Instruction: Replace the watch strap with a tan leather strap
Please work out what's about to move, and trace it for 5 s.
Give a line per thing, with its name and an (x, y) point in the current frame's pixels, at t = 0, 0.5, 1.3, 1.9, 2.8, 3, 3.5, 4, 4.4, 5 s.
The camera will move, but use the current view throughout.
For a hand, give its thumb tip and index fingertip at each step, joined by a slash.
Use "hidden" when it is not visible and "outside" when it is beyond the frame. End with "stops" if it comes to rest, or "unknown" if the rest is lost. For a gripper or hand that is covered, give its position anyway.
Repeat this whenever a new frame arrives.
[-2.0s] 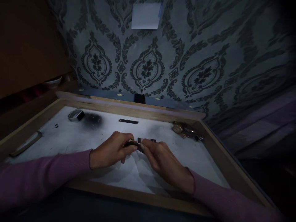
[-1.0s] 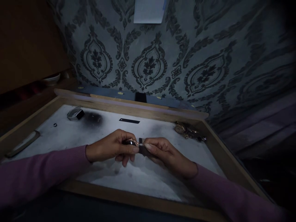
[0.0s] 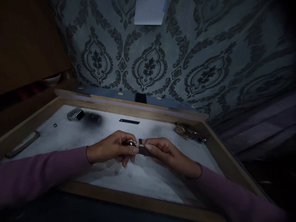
long leather strap half, dark with a tan side: (145, 151) (145, 152) (145, 150) (145, 151) (145, 154) (146, 156) (146, 158) (146, 156) (146, 152) (146, 148)
left hand: (145, 150)/(135, 154) (145, 151)/(136, 154) (145, 150)/(135, 153) (145, 150)/(135, 153) (145, 156)/(134, 157) (145, 158)/(133, 160) (144, 159)/(136, 159) (144, 158)/(136, 158) (143, 152)/(137, 153) (141, 146)/(135, 148)
right hand: (144, 145)/(151, 158) (144, 146)/(151, 159) (145, 145)/(151, 158) (144, 145)/(150, 158) (143, 148)/(152, 161) (143, 151)/(154, 164) (144, 153)/(155, 166) (146, 151)/(154, 164) (146, 148)/(154, 161) (145, 142)/(152, 155)

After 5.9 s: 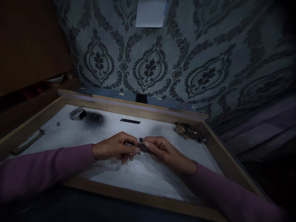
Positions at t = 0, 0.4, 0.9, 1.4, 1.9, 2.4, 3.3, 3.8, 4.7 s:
round gold watch case: (130, 145) (128, 143) (126, 142) (127, 145) (125, 141) (122, 141) hidden hidden hidden
long leather strap half, dark with a tan side: (145, 148) (144, 150) (148, 155) (148, 155) (147, 156) (147, 159) (149, 158) (150, 158) (144, 160)
left hand: (143, 152)/(135, 154) (141, 150)/(136, 150) (137, 153)/(134, 153) (135, 153)/(135, 155) (132, 149)/(136, 149) (127, 146)/(123, 144) (130, 149)/(129, 153) (129, 153)/(129, 157) (142, 162)/(138, 165)
right hand: (143, 142)/(150, 155) (142, 145)/(150, 157) (150, 147)/(151, 155) (153, 149)/(155, 155) (152, 151)/(157, 159) (153, 156)/(156, 160) (157, 155)/(157, 158) (159, 156)/(159, 158) (143, 164)/(143, 171)

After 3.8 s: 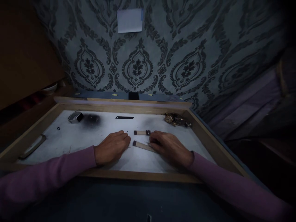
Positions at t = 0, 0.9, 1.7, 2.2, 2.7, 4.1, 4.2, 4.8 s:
long leather strap half, dark with a tan side: (144, 146) (137, 146) (141, 145) (138, 146) (148, 148) (148, 149) (148, 149) (146, 151)
left hand: (125, 144)/(126, 148) (135, 147)/(133, 151) (126, 139)/(127, 143) (127, 141)/(126, 144) (130, 144)/(129, 147) (132, 141)/(132, 143) stops
right hand: (152, 143)/(152, 145) (137, 149)/(137, 155) (138, 140)/(139, 144) (140, 145)/(141, 147) (136, 137)/(135, 136) (135, 138)/(134, 137) (134, 138)/(134, 138) (133, 140)/(133, 138)

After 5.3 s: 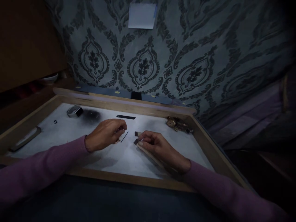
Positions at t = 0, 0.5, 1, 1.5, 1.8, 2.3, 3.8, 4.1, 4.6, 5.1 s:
round gold watch case: (117, 139) hidden hidden hidden (114, 139) (114, 139) (135, 139) (132, 138) (128, 132) (128, 139)
long leather strap half, dark with a tan side: (148, 153) (139, 148) (139, 148) (138, 147) (148, 153) stops
left hand: (123, 131)/(126, 133) (122, 133)/(124, 137) (126, 137)/(127, 140) (124, 136)/(125, 138) (119, 130)/(118, 128) (119, 139)/(114, 135) (139, 134)/(133, 136) (141, 135)/(132, 136) (135, 136)/(130, 134) (136, 142)/(131, 142)
right hand: (136, 142)/(138, 142) (136, 146)/(139, 150) (137, 145)/(139, 147) (138, 148)/(136, 146) (144, 142)/(142, 142) (149, 139)/(147, 142) (135, 137)/(134, 131) (143, 133)/(142, 132) (154, 146)/(153, 148) (148, 140)/(144, 140)

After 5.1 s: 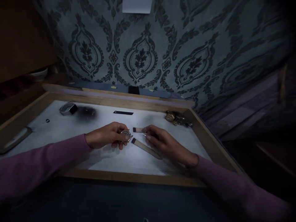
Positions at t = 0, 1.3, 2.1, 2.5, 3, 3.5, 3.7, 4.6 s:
round gold watch case: (126, 136) (125, 143) (125, 143) (122, 140) (122, 138) (124, 137) stops
long leather strap half, dark with a tan side: (147, 149) (137, 143) (136, 145) (135, 146) (135, 146) (148, 152) (147, 151) (146, 150)
thin metal pin tool: (145, 135) (142, 138) (140, 138) (139, 138) (137, 138) (139, 135) (139, 134) hidden
left hand: (134, 139)/(129, 139) (130, 147)/(127, 147) (129, 148)/(126, 147) (128, 145)/(125, 144) (128, 142)/(124, 142) (130, 144)/(127, 143) (130, 145)/(126, 144) (130, 144)/(128, 143)
right hand: (146, 136)/(143, 136) (136, 141)/(137, 143) (134, 141)/(133, 143) (132, 143)/(133, 143) (132, 144)/(134, 146) (131, 142)/(135, 142) (131, 139)/(135, 141) (129, 141)/(133, 142)

